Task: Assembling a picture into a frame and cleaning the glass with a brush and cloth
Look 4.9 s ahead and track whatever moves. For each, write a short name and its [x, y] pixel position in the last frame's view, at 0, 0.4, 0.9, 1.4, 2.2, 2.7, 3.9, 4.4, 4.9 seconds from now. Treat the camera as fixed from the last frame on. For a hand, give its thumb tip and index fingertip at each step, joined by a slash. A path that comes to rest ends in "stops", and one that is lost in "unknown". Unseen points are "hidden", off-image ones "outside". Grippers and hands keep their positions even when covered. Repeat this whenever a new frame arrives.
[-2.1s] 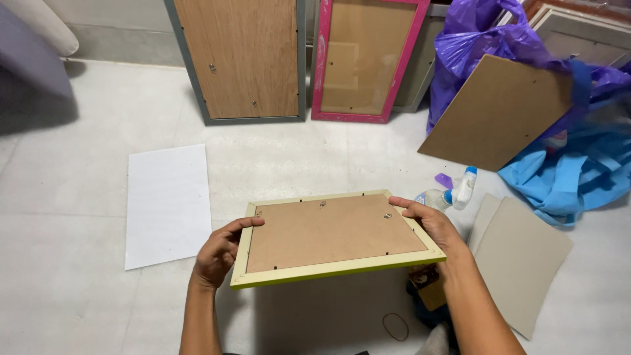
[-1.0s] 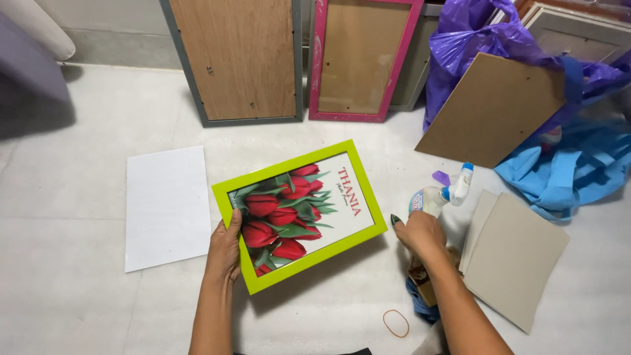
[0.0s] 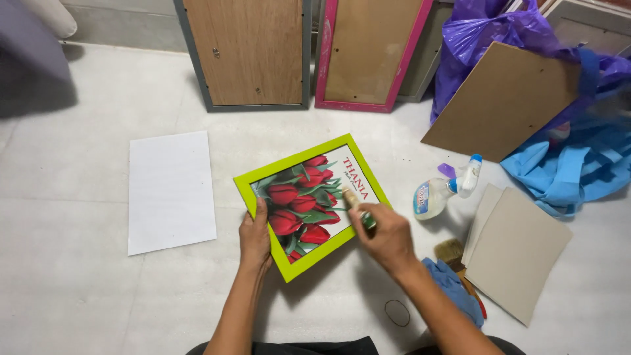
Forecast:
lime green picture frame with tulip print: [312, 205] [314, 204] [321, 206] [320, 220] [317, 211] [329, 218] [323, 220] stops
wide paintbrush with green handle tip: [357, 208] [314, 234] [322, 239] [385, 207] [388, 191] [315, 212] [334, 237] [319, 237] [353, 191]
left hand: [259, 200]/[268, 206] [263, 198]/[270, 211] [258, 198]/[272, 210] [262, 202]/[278, 214] [248, 195]/[271, 207] [266, 198]/[285, 216] [257, 198]/[280, 218] stops
right hand: [355, 213]/[358, 209] [334, 234]/[330, 220] [341, 229]/[341, 222] [397, 195]/[398, 203] [407, 193]/[405, 187] [333, 229]/[327, 218] [351, 228]/[350, 223] [338, 230]/[336, 222] [375, 193]/[376, 187]

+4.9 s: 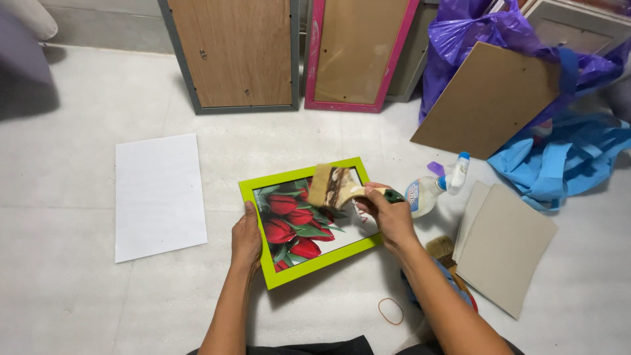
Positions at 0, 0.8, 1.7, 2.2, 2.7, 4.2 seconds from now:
lime green picture frame with tulip print: [312, 221] [312, 220] [301, 217] [311, 221] [308, 212] [341, 203]
wide paintbrush with green handle tip: [345, 189] [369, 217] [388, 257] stops
left hand: [247, 202]/[269, 218] [243, 202]/[265, 216] [214, 193]/[237, 208] [240, 197]/[248, 211] [234, 200]/[245, 206] [228, 205]/[289, 199]
right hand: [366, 191]/[367, 185] [386, 211]/[383, 211] [388, 191]/[384, 194] [374, 192]/[372, 195] [375, 191]/[372, 192] [390, 198]/[383, 187]

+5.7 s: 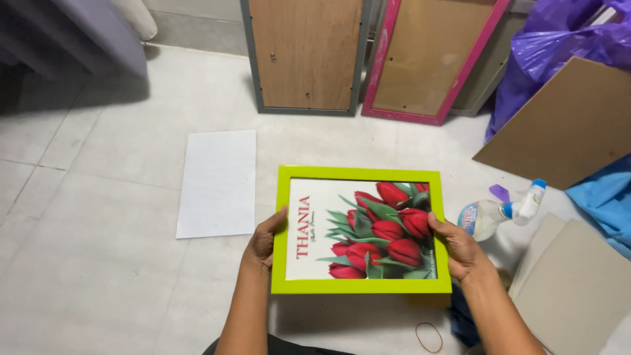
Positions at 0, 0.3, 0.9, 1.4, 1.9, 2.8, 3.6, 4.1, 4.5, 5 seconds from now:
lime green picture frame with tulip print: [361, 230] [352, 233] [331, 213] [336, 222] [333, 225] [340, 225] [350, 229] [354, 232] [352, 225] [324, 217]
blue cleaning cloth: [463, 318] [463, 318] [484, 331] [446, 274] [391, 241] [378, 240] [392, 320] stops
left hand: [281, 215]/[302, 210] [287, 230]/[296, 216] [287, 226]/[291, 210] [295, 229]/[299, 213] [285, 201]/[298, 204] [282, 200]/[303, 209] [270, 199]/[296, 199] [285, 217]/[295, 206] [257, 206]/[294, 197] [271, 205]/[307, 196]
right hand: [432, 214]/[421, 219] [434, 212]/[431, 213] [467, 329]/[476, 295] [446, 251]/[435, 240] [394, 254]/[396, 233] [383, 243]/[382, 235] [431, 231]/[432, 232] [424, 227]/[418, 224] [425, 222]/[417, 217] [397, 232]/[387, 229]

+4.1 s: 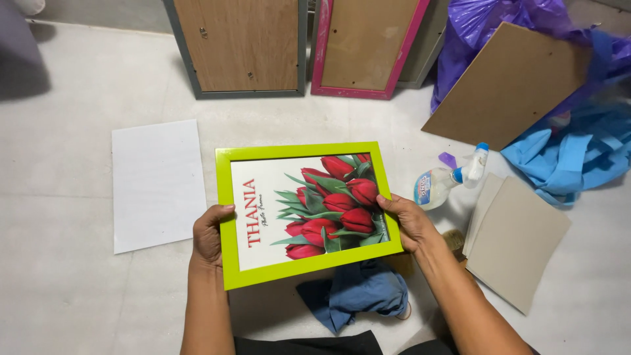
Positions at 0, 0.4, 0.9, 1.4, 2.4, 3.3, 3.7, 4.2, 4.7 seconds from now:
lime green picture frame with tulip print: [307, 213] [304, 206] [273, 203] [270, 199] [238, 163] [296, 192] [306, 199] [321, 212] [345, 234]
blue cleaning cloth: [356, 295] [356, 295] [356, 295] [356, 295] [348, 287] [327, 198] [307, 221] [317, 205] [349, 181]
left hand: [231, 208]/[241, 195] [199, 200]/[240, 185] [213, 198]/[253, 182] [235, 192]/[275, 176] [239, 198]/[244, 193] [287, 216]/[286, 216] [289, 220]/[294, 226] [301, 230]/[301, 232] [322, 246]/[322, 248]
right hand: [375, 199]/[370, 196] [375, 194]/[368, 190] [350, 207]/[340, 205] [350, 206]/[340, 203] [346, 311]/[331, 276] [343, 224]/[327, 199] [321, 253]/[299, 222] [340, 226]/[319, 197] [363, 201]/[351, 170]

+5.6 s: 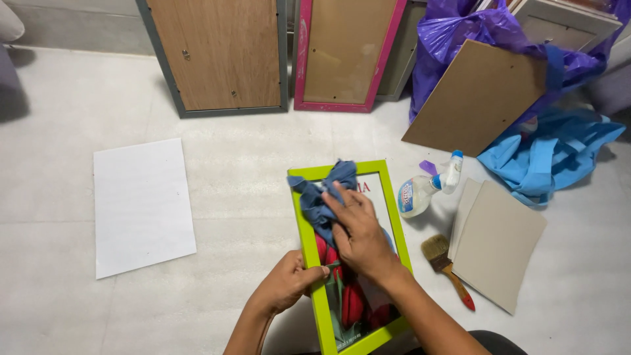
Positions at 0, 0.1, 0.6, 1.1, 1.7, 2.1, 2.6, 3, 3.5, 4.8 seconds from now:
lime green picture frame with tulip print: [352, 256] [356, 263] [310, 216] [291, 208] [287, 208] [286, 207] [297, 213] [319, 231] [337, 248] [367, 274]
blue cleaning cloth: [324, 195] [337, 194] [317, 237] [368, 213] [343, 213] [346, 207] [356, 197] [334, 207] [343, 198] [356, 185]
left hand: [327, 272]/[324, 277] [330, 277]/[323, 282] [287, 237]/[293, 235] [272, 228]/[271, 225] [271, 227]/[271, 225] [271, 227]/[275, 229] [282, 235]/[286, 235] [298, 245]/[301, 249] [316, 261]/[318, 261] [342, 291]/[334, 295]
right hand: [337, 225]/[324, 194] [343, 223]/[335, 188] [316, 268]/[297, 244] [376, 198]/[367, 181] [330, 242]/[339, 213] [345, 227]/[350, 201] [347, 215]/[355, 190] [329, 235]/[330, 196] [339, 223]/[340, 193] [344, 214]/[350, 180]

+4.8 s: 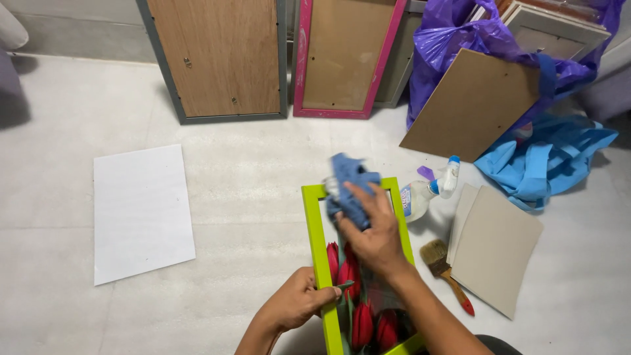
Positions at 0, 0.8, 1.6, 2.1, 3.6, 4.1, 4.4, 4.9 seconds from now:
lime green picture frame with tulip print: [362, 278] [282, 218] [273, 203] [297, 207] [284, 208] [314, 221] [327, 229] [333, 237]
blue cleaning cloth: [351, 190] [347, 214] [318, 228] [318, 235] [303, 235] [322, 211] [331, 206] [335, 207]
left hand: [338, 295]/[330, 300] [269, 235]/[270, 238] [261, 223]/[262, 225] [290, 235]/[297, 243] [267, 234]/[270, 234] [301, 249]/[305, 255] [314, 255]/[313, 266] [321, 263]/[319, 271]
right hand: [339, 218]/[345, 185] [351, 231]/[346, 212] [317, 256]/[312, 226] [319, 266]/[314, 249] [308, 266]/[298, 240] [321, 241]/[314, 217] [322, 235]/[320, 209] [321, 229]/[325, 201]

